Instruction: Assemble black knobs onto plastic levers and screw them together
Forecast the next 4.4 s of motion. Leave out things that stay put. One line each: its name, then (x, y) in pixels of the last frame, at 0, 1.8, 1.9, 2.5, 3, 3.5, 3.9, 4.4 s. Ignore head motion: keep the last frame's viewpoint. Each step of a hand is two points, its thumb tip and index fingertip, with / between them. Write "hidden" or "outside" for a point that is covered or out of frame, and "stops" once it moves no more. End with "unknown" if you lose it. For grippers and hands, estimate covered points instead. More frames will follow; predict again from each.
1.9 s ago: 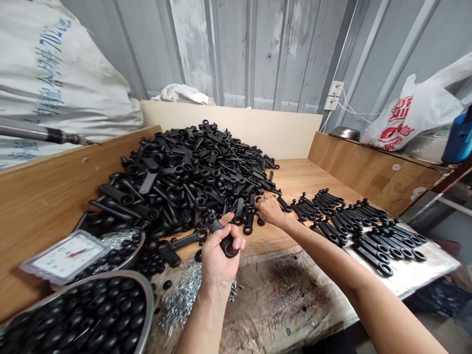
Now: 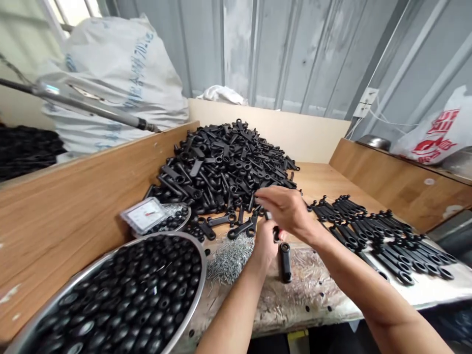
black plastic lever: (274, 229) (273, 218) (274, 220) (292, 224) (284, 229) (292, 228) (293, 229) (287, 233)
left hand: (280, 214)/(282, 216) (271, 214)/(271, 206) (272, 214)/(271, 207) (288, 224)/(286, 222) (293, 231)/(290, 226) (293, 229)/(291, 227) (293, 231)/(292, 226) (282, 221)/(286, 226)

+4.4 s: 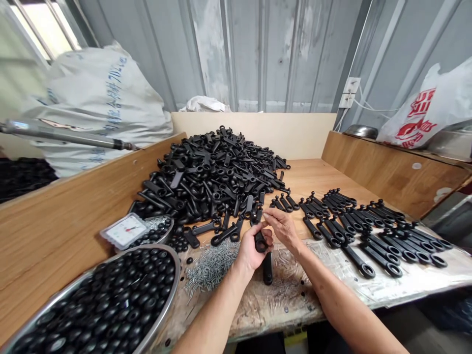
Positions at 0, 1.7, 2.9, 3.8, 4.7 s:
black plastic lever: (258, 236) (268, 218) (268, 207) stops
black plastic lever: (306, 208) (306, 208) (306, 209) (239, 220) (237, 223)
left hand: (261, 223)/(264, 227) (246, 218)/(246, 216) (243, 217)/(244, 215) (255, 222)/(250, 229) (249, 219)/(248, 220)
right hand: (266, 217)/(263, 219) (273, 228)/(274, 227) (303, 202)/(300, 200) (247, 214)/(241, 212) (250, 274)/(251, 279)

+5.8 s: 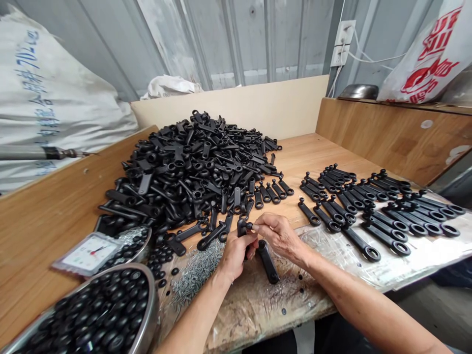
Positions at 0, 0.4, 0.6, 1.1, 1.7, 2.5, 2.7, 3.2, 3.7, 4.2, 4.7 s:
black plastic lever: (268, 263) (268, 263) (268, 263) (268, 263) (264, 259) (234, 241) (221, 268) (199, 234) (193, 233) (203, 229) (214, 231)
black plastic lever: (243, 234) (245, 243) (242, 237) (261, 219) stops
left hand: (258, 234)/(255, 241) (252, 225)/(257, 231) (243, 220)/(250, 226) (220, 216)/(225, 213) (206, 215)/(212, 210) (248, 260)/(256, 259) (239, 252)/(242, 258) (207, 228)/(218, 218) (201, 225)/(209, 220) (212, 217)/(218, 215) (227, 219)/(231, 218)
right hand: (256, 228)/(257, 236) (254, 227)/(254, 233) (247, 248)/(246, 241) (264, 232)/(266, 228) (268, 275)/(278, 272) (244, 237)/(254, 243) (218, 247)/(225, 244) unknown

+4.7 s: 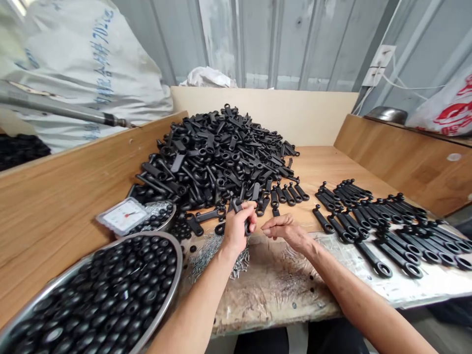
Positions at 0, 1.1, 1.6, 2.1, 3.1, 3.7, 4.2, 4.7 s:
black plastic lever: (241, 216) (267, 230) (270, 262) (260, 243) (261, 226) (263, 226) (263, 232) (294, 216)
left hand: (256, 207)/(257, 208) (270, 224)/(275, 224) (271, 248)/(275, 234) (265, 232)/(268, 220) (267, 223)/(268, 217) (271, 224)/(271, 222) (275, 219)/(279, 220) (237, 200)/(237, 196)
right hand: (266, 231)/(263, 231) (268, 243)/(269, 251) (218, 217)/(222, 220) (233, 207)/(231, 210) (282, 219)/(278, 225) (282, 218)/(278, 227) (271, 251)/(268, 247) (297, 227)/(298, 227)

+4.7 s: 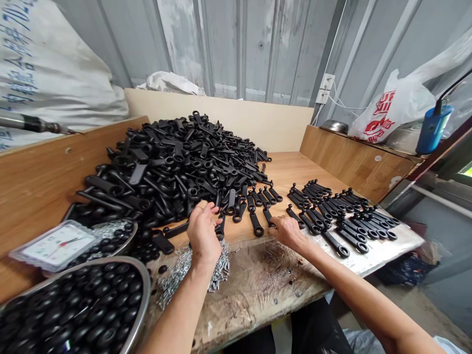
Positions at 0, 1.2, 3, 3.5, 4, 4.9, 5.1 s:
black plastic lever: (269, 217) (198, 218) hidden hidden (238, 224) (255, 232) (255, 232)
left hand: (211, 208)/(211, 204) (215, 206)/(222, 219) unknown

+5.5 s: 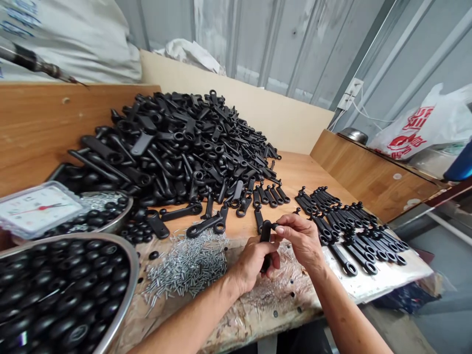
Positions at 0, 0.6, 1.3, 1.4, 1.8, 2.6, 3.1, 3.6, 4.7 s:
black plastic lever: (265, 244) (258, 241) (267, 215) (269, 215) (269, 215) (269, 215) (269, 215) (269, 215) hidden
black plastic lever: (302, 221) (302, 221) (302, 221) (302, 221) (303, 221) (207, 214) (226, 220) (255, 233) (260, 239)
left hand: (278, 243)/(280, 257) (260, 219)/(265, 240) (244, 207)/(239, 205) (245, 207)/(239, 206) (249, 209)/(246, 208) (216, 194)/(218, 196) (238, 203)/(236, 207) (262, 226)/(258, 234) (258, 224)/(264, 230)
right hand: (276, 229)/(277, 226) (259, 260)/(257, 255) (269, 228)/(271, 227) (277, 225)/(279, 224) (307, 232)/(303, 233) (241, 234)/(235, 234) (243, 265)/(238, 279) (278, 217)/(275, 214) (273, 220)/(267, 225)

